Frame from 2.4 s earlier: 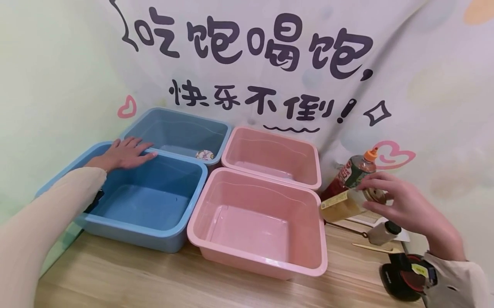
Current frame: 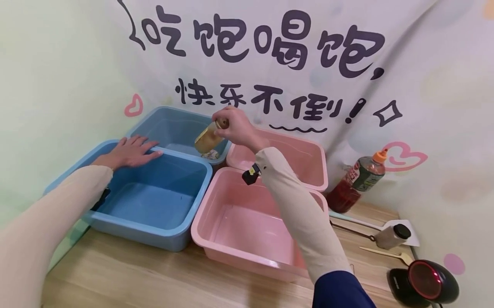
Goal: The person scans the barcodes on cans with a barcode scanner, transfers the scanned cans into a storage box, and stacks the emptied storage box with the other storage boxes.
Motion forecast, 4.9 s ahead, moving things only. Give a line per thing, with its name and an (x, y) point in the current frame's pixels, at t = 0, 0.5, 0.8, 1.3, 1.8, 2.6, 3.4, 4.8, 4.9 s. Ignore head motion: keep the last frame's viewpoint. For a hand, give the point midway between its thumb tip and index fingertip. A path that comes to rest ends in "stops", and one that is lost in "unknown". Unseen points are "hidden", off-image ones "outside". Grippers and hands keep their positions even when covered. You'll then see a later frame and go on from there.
clear jar with gold lid: (211, 136) (192, 136) (187, 141) (187, 147) hidden hidden hidden (192, 149) (192, 149)
right hand: (213, 127) (193, 128) (186, 132) (184, 141) (182, 145) (182, 147) (183, 146) (234, 142) (244, 147)

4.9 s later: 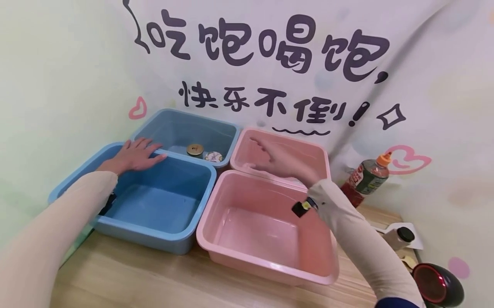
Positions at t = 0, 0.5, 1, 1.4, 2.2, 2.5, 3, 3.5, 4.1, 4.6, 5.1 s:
pink plastic storage box: (267, 228) (267, 228) (267, 228) (267, 228) (267, 228) (283, 232) (286, 233) (287, 233) (288, 234) (295, 235) (300, 225)
left hand: (164, 151) (164, 151) (165, 151) (164, 152) (204, 151) (233, 173) (243, 201) (241, 206) (238, 211) (239, 204) (236, 185)
right hand: (249, 150) (304, 184) (325, 216) (323, 222) (329, 224) (336, 227) (338, 228) (339, 227) (341, 227) (358, 228) (384, 221)

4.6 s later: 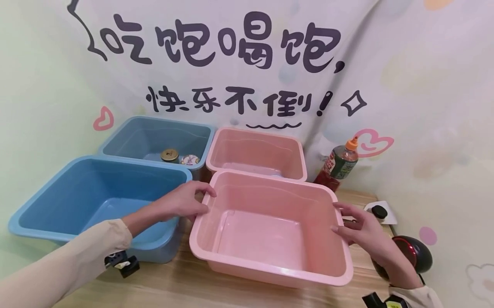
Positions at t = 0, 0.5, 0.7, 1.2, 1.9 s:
pink plastic storage box: (271, 228) (272, 218) (265, 208) (236, 187) hidden
left hand: (213, 204) (205, 186) (197, 173) (169, 147) unknown
right hand: (330, 214) (348, 205) (350, 194) (329, 174) unknown

